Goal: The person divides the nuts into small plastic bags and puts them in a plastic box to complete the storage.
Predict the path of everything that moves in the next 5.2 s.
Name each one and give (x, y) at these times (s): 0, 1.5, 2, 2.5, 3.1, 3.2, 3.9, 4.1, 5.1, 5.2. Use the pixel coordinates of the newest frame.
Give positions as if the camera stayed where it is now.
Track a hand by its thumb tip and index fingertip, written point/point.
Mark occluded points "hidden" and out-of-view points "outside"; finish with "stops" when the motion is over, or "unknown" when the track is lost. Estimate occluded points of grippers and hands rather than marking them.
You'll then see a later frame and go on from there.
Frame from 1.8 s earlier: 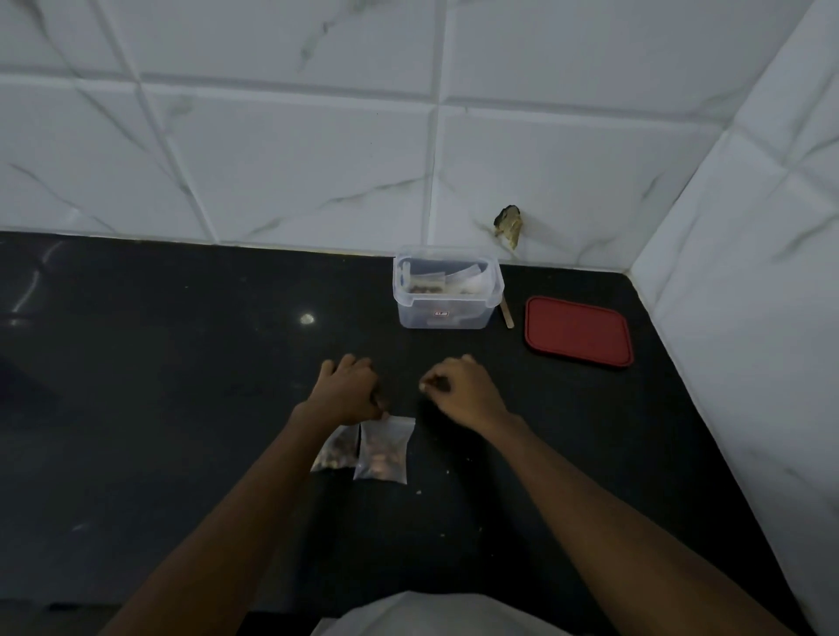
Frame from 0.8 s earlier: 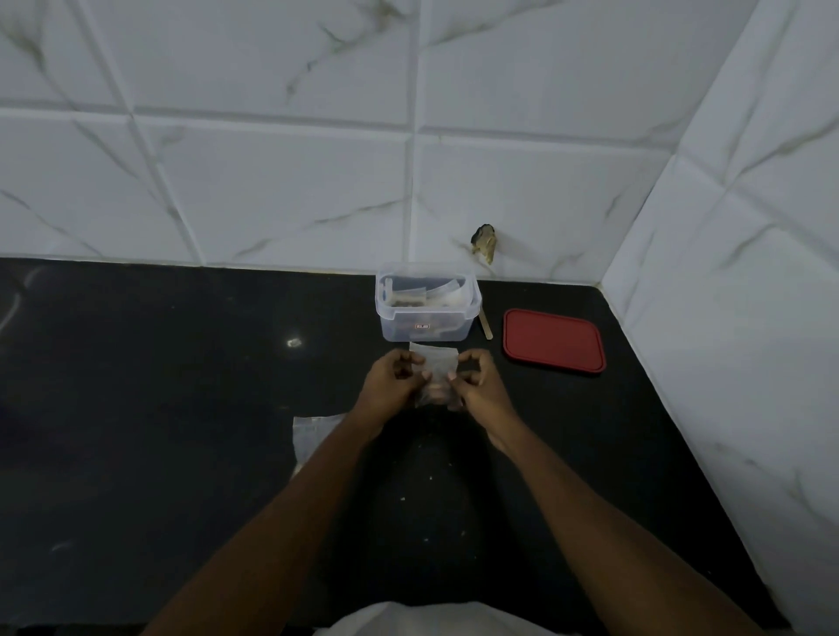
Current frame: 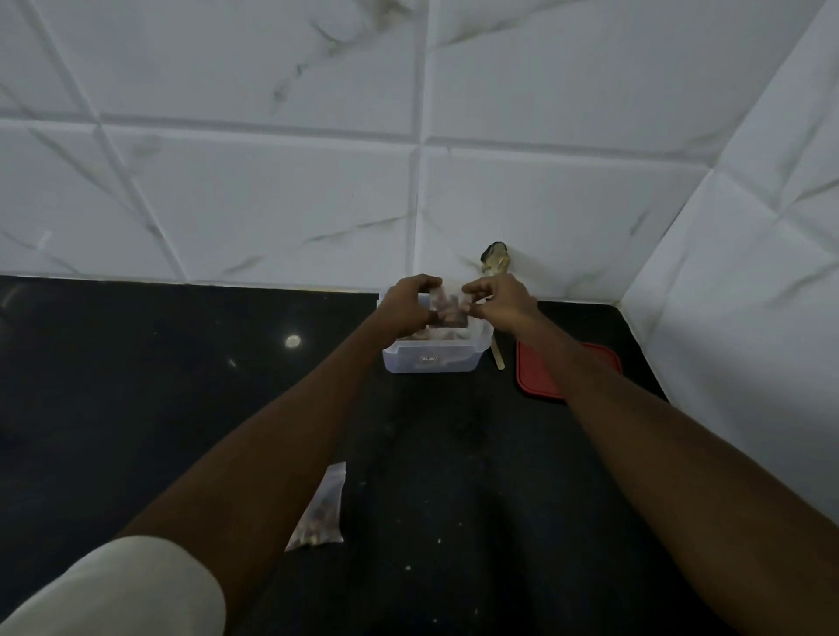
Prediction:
small plastic bag of nuts: (321, 511) (321, 511) (312, 519) (367, 494) (424, 358) (426, 328) (430, 317) (432, 320) hidden hidden
left hand: (441, 320)/(438, 280) (411, 357)/(409, 345) (314, 467)/(311, 447) (368, 439)/(364, 432) (418, 368)/(410, 341) (423, 340)/(414, 310) (419, 325)/(416, 324) (422, 328)/(419, 323) (549, 366)/(528, 358) (551, 364)/(530, 357)
right hand: (461, 306)/(464, 288) (454, 349)/(450, 342) (391, 452)/(386, 445) (389, 465)/(398, 454) (431, 364)/(438, 340) (433, 339)/(441, 314) (438, 326)/(441, 315) (438, 329)/(442, 322) (597, 372)/(613, 370) (605, 381)/(615, 380)

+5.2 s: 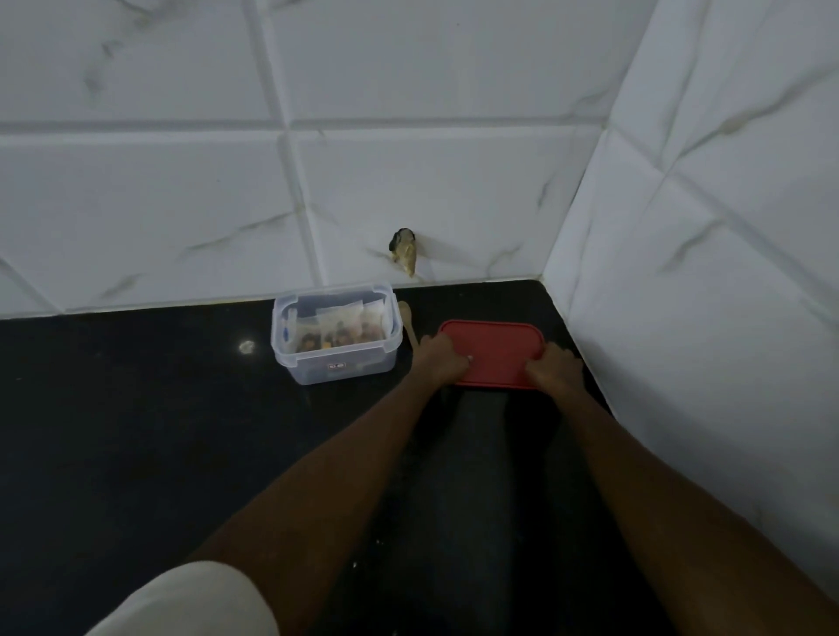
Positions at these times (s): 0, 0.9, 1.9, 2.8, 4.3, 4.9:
red plastic lid: (492, 354) (457, 283) (340, 313) (339, 320) (341, 311) (341, 311)
left hand: (470, 355)/(451, 349) (372, 292)/(386, 263) (276, 330)/(277, 300) (313, 320)/(292, 290) (277, 296)/(271, 289) (291, 303)/(274, 285)
right hand: (529, 364)/(542, 360) (519, 269)/(507, 276) (381, 299)/(386, 277) (352, 312)/(375, 279) (413, 306)/(400, 322) (428, 334)/(431, 343)

